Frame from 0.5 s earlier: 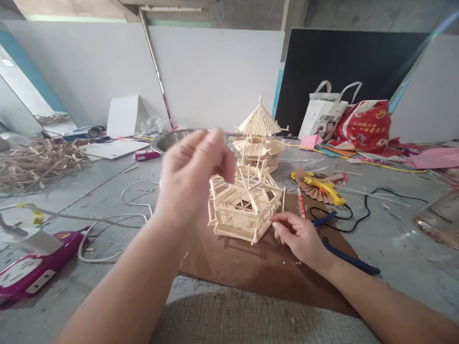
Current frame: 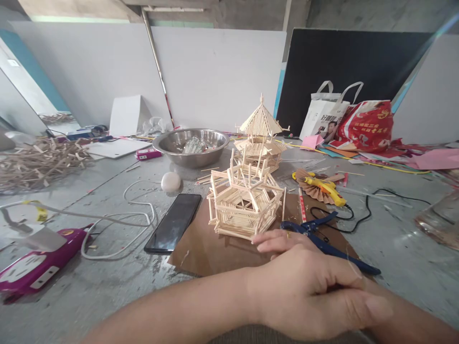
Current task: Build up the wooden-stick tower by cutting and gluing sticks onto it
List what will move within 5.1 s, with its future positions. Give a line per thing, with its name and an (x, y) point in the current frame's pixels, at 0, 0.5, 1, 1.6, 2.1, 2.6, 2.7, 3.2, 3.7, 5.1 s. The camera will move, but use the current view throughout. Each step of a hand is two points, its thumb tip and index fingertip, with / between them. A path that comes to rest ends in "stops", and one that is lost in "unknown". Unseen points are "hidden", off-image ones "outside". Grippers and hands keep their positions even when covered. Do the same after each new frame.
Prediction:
short wooden stick: (284, 204) (284, 204) (284, 204) (284, 204) (284, 204) (284, 204) (284, 204) (279, 216) hidden (211, 191)
left hand: (385, 319)/(341, 320) (302, 221)/(298, 225) (301, 226)/(303, 203) (248, 164)/(250, 165) (303, 222)/(297, 224) (273, 196)/(270, 199) (245, 168)/(241, 176) (226, 173)/(226, 172) (222, 181)/(228, 178) (227, 191)/(235, 183)

